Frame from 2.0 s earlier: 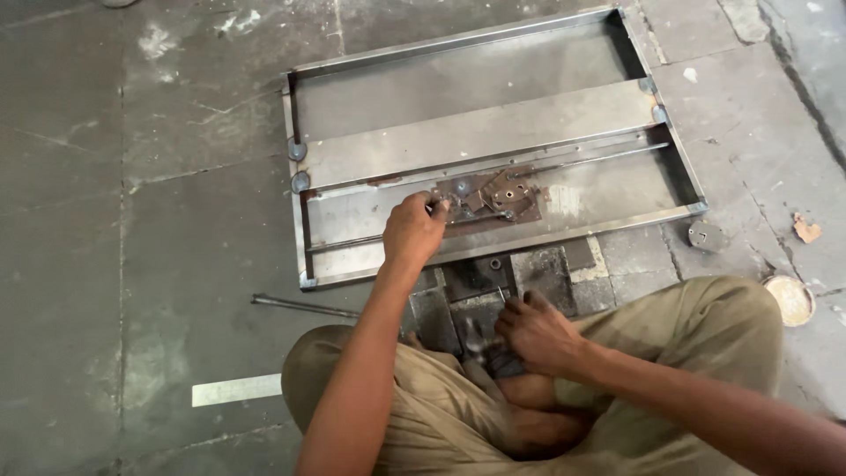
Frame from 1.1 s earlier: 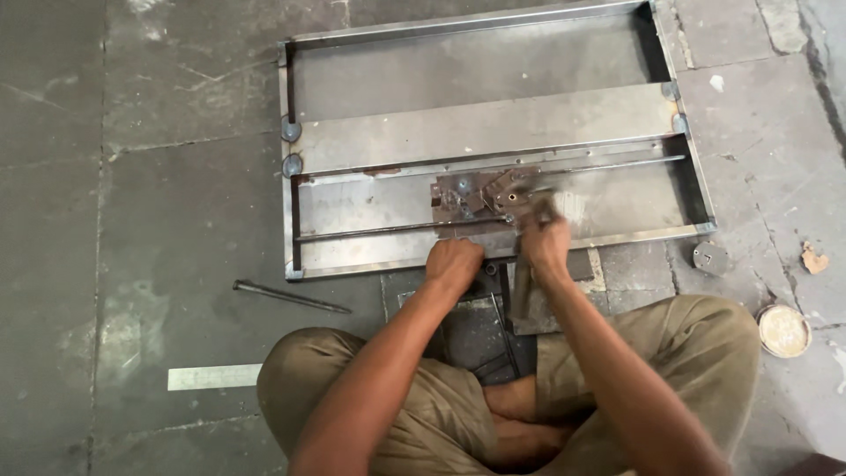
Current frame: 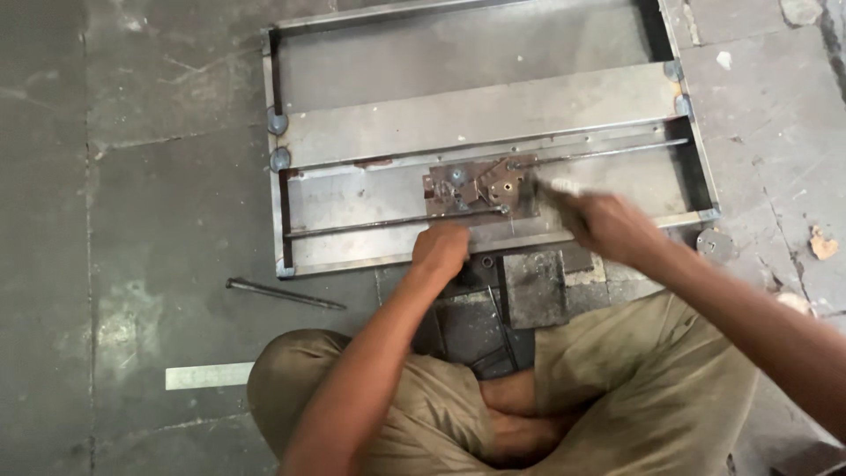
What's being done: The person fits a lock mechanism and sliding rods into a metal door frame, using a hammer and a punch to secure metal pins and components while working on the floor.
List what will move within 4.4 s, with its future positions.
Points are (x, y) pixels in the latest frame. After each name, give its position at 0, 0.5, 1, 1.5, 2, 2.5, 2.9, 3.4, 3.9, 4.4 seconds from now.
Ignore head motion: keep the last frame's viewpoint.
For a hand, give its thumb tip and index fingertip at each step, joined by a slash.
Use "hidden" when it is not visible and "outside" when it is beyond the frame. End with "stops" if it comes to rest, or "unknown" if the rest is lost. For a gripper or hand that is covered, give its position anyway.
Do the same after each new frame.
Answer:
ball-peen hammer with wooden handle: (582, 214) (552, 337) stops
left hand: (458, 246)/(461, 242) (518, 244)/(527, 232) (508, 164)/(514, 159) (500, 159)/(494, 155) (500, 171)/(485, 166) (491, 178)/(481, 173) (489, 180)/(480, 176) (483, 182)/(484, 173) (485, 183)/(478, 179) (482, 186)/(472, 180)
right hand: (564, 224)/(555, 213) (560, 259)/(557, 244) (544, 169)/(539, 155) (545, 162)/(540, 153) (529, 168)/(527, 160) (527, 173)/(521, 170) (525, 175)/(524, 170) (524, 176)/(519, 169) (520, 175)/(520, 172) (516, 183)/(521, 179)

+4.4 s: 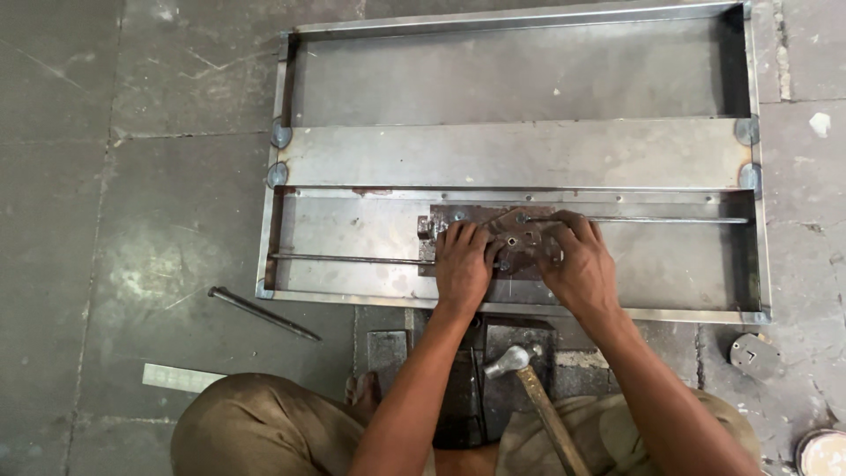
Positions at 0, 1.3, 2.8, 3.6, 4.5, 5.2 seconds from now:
rusty rotating lock cam plate: (512, 242) (508, 243) (506, 234) stops
left hand: (497, 244)/(488, 235) (493, 251)/(488, 236) (439, 334)/(433, 308) (430, 335)/(431, 305) (429, 334)/(426, 304) (422, 328)/(429, 307)
right hand: (535, 252)/(542, 248) (520, 252)/(520, 225) (498, 246)/(491, 232) (496, 239)/(489, 230) (502, 247)/(499, 212) (499, 254)/(490, 219)

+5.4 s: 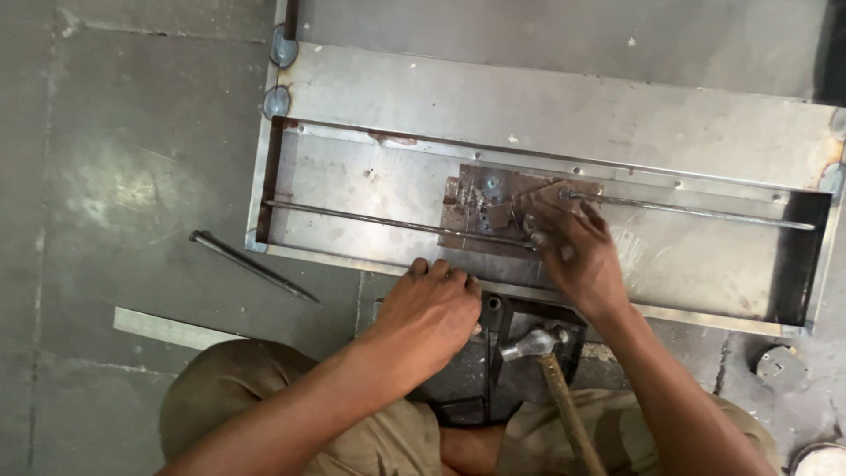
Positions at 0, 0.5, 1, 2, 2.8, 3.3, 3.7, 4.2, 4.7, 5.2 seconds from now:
rusty rotating lock cam plate: (549, 216) (550, 220) (550, 220) (573, 227) (568, 226) (565, 224) (565, 223) (554, 224) stops
left hand: (454, 321)/(462, 295) (455, 321)/(462, 287) (461, 327)/(466, 286) (563, 237)/(575, 217) (561, 240)/(578, 214) (557, 240)/(571, 209) (559, 243)/(568, 217) (545, 242)/(569, 198) (545, 240)/(561, 198) (540, 238)/(552, 188)
right hand: (544, 238)/(542, 204) (556, 232)/(558, 205) (581, 240)/(586, 202) (591, 252)/(598, 229) (586, 249)/(591, 236) (583, 249)/(594, 232) (584, 243)/(593, 230) (572, 246)/(578, 213) stops

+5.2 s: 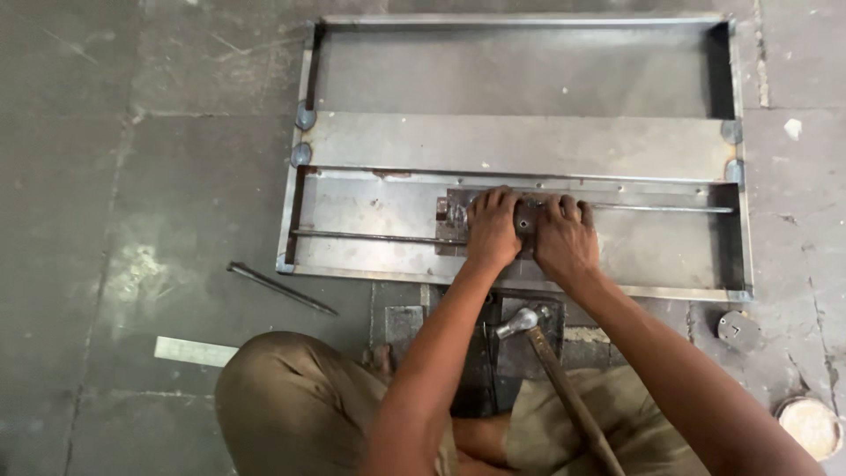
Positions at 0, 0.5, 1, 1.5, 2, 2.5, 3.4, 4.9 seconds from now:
ball-peen hammer with wooden handle: (563, 386) (563, 386) (563, 386) (563, 386) (563, 386) (575, 399) (632, 302) (750, 230)
thin steel punch: (490, 366) (490, 366) (490, 366) (490, 366) (490, 366) (487, 354) (511, 195) (563, 200)
rusty rotating lock cam plate: (524, 223) (523, 224) (502, 218) (509, 219) (518, 222) (527, 226) stops
left hand: (514, 237)/(516, 194) (493, 212)/(483, 208) (485, 216)/(475, 205) (497, 213)/(487, 203) (497, 206)/(483, 187) (466, 346)/(470, 344) (518, 201)/(510, 196) (557, 214)/(552, 199)
right hand: (539, 230)/(545, 212) (540, 228)/(544, 209) (502, 227)/(505, 206) (498, 234)/(507, 207) (499, 231)/(505, 213) (546, 365)/(560, 355) (608, 308)/(640, 251) (701, 239)/(757, 171)

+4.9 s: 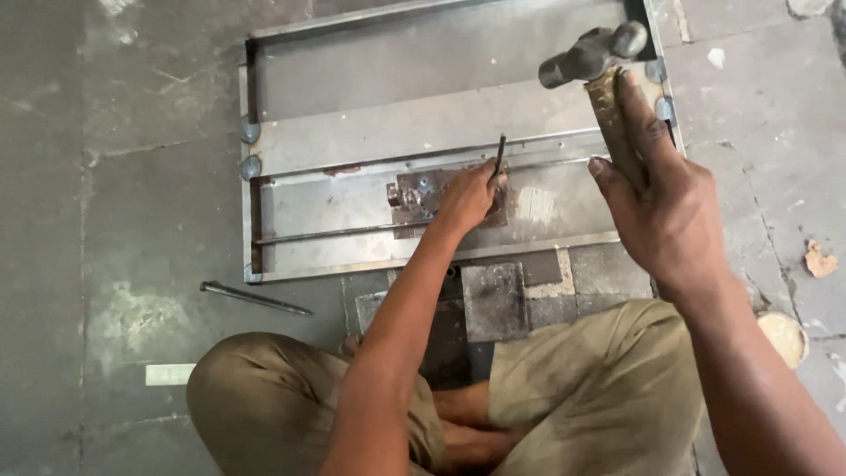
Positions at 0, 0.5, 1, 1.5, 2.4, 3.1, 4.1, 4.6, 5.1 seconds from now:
ball-peen hammer with wooden handle: (624, 145) (566, 201) (522, 224) (544, 352) stops
thin steel punch: (498, 161) (456, 161) (449, 173) (434, 182) (433, 178) (423, 300) (417, 305) stops
long steel sliding rod: (364, 230) (364, 230) (364, 230) (364, 230) (364, 230) (364, 230) (348, 240) (361, 247) (368, 232)
long steel sliding rod: (568, 160) (568, 160) (568, 160) (568, 160) (568, 160) (568, 160) (593, 185) (588, 172) (577, 149)
rusty rotating lock cam plate: (474, 193) (474, 193) (474, 193) (461, 191) (459, 194) (477, 195) (474, 212) (475, 207) (476, 184)
left hand: (500, 177)/(495, 164) (464, 171)/(459, 162) (455, 177)/(450, 169) (433, 196)/(417, 185) (438, 200)/(419, 192) (411, 300)/(406, 284) (345, 252)/(338, 245) (362, 255)/(357, 249) (376, 242)/(364, 238)
right hand: (595, 166)/(627, 90) (548, 212)/(555, 143) (513, 245)/(509, 191) (454, 199)/(459, 185) (447, 197)/(449, 180) (497, 202)/(493, 185) (550, 200)/(552, 197) (549, 191)/(546, 190) (539, 194)/(529, 176)

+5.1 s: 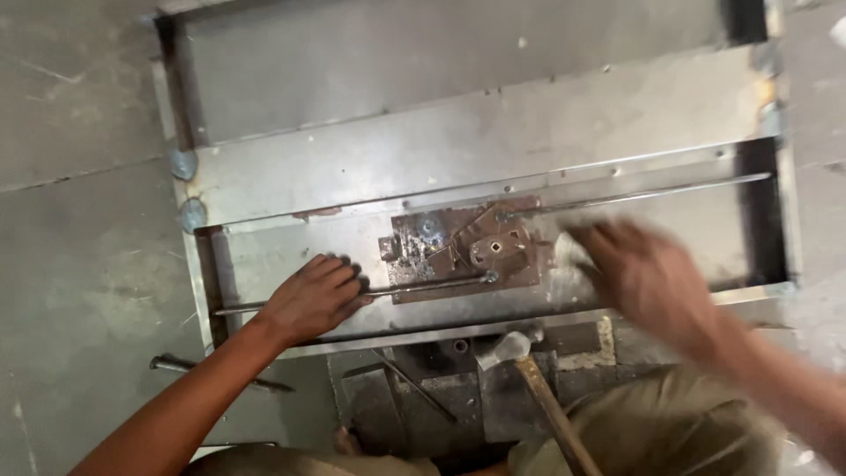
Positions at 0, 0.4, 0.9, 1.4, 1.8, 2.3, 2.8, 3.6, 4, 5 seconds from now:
ball-peen hammer with wooden handle: (546, 401) (600, 391) (614, 239) (559, 245) (543, 264) (568, 255) (617, 307) (577, 460) (551, 437) (551, 437)
long steel sliding rod: (354, 295) (344, 297) (344, 297) (344, 297) (344, 297) (344, 297) (344, 297) (349, 296) (354, 295) (332, 300)
long steel sliding rod: (637, 196) (637, 196) (637, 196) (637, 196) (637, 196) (637, 196) (637, 196) (637, 196) (642, 194) (654, 217)
left hand: (365, 303)/(349, 296) (447, 278)/(433, 246) (461, 262)/(450, 227) (460, 257)/(452, 226) (461, 260)/(452, 233) (465, 265)/(452, 229) (464, 261)/(452, 234) (374, 297)/(360, 271) (352, 303)/(343, 291) (334, 312)/(322, 302)
right hand: (583, 259)/(569, 229) (594, 409)/(599, 380) (603, 263)/(604, 222) (561, 256)/(538, 217) (548, 266)/(520, 228) (573, 260)/(554, 218) (620, 310)/(592, 270) (603, 436)/(594, 407) (571, 214)/(577, 204) (587, 229)/(598, 234)

